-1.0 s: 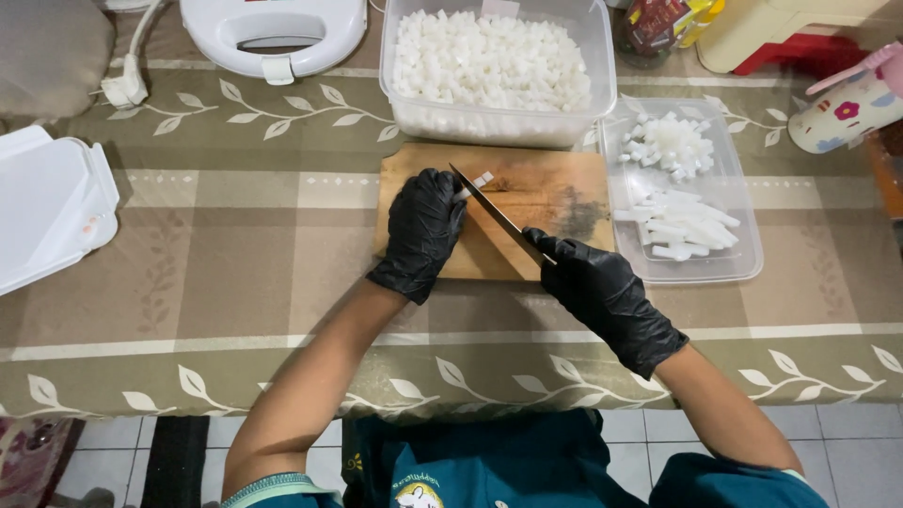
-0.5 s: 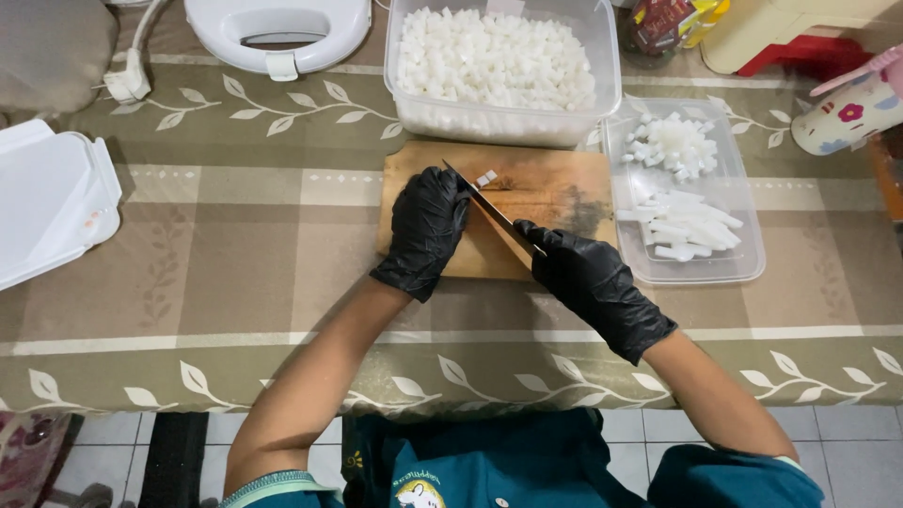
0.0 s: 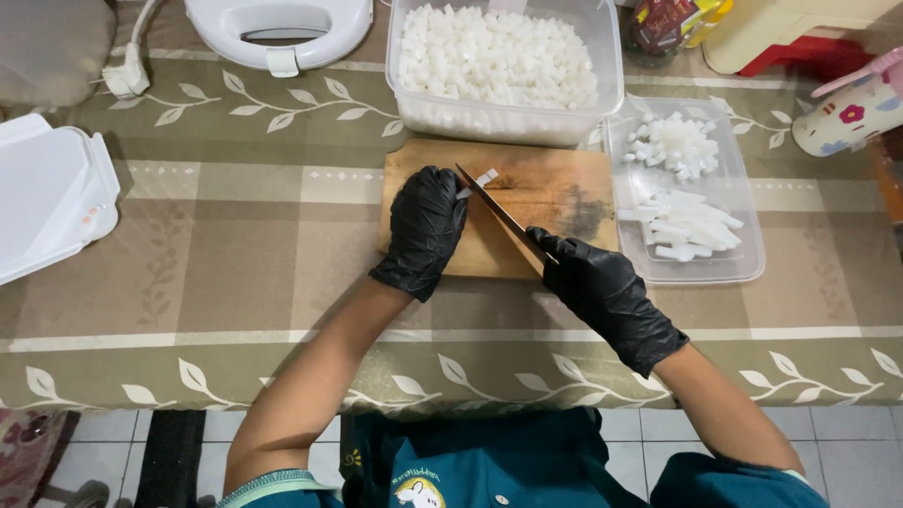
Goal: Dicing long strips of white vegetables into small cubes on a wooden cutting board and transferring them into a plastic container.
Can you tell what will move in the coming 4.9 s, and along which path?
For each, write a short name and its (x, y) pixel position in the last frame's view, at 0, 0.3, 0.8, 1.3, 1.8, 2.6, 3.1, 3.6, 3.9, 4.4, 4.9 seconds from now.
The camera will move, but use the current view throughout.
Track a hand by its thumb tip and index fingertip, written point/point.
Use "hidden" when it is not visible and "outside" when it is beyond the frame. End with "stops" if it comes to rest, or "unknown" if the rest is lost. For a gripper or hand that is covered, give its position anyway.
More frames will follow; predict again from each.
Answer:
black-handled kitchen knife: (532, 243) (527, 245) (513, 239) (526, 247) (480, 236) stops
right hand: (545, 262)/(534, 230) (537, 265)/(529, 232) (526, 257)/(516, 226) (541, 266)/(530, 233) (517, 255)/(492, 229) (505, 213)/(506, 196) (532, 162)/(519, 141) (514, 172)/(502, 150) (494, 180)/(474, 155) (476, 194)/(464, 168) (466, 198)/(466, 176)

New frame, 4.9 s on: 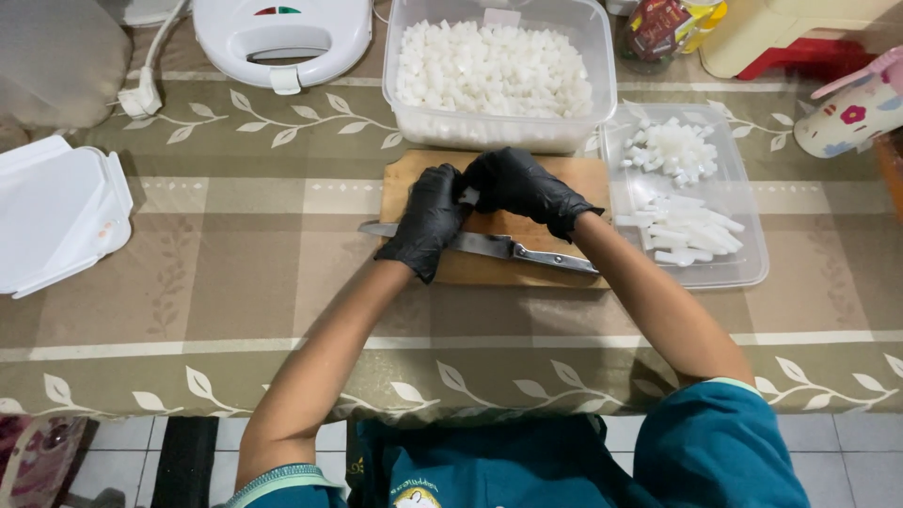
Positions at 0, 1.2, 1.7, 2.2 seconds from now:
white vegetable strip pieces: (470, 196) (468, 191) (595, 153) (688, 133)
left hand: (475, 195)/(462, 176) (475, 192)/(461, 171) (600, 166)/(588, 137) (673, 141)/(682, 120)
right hand: (464, 207)/(464, 185) (463, 205)/(457, 178) (583, 168)/(584, 136) (692, 146)/(687, 116)

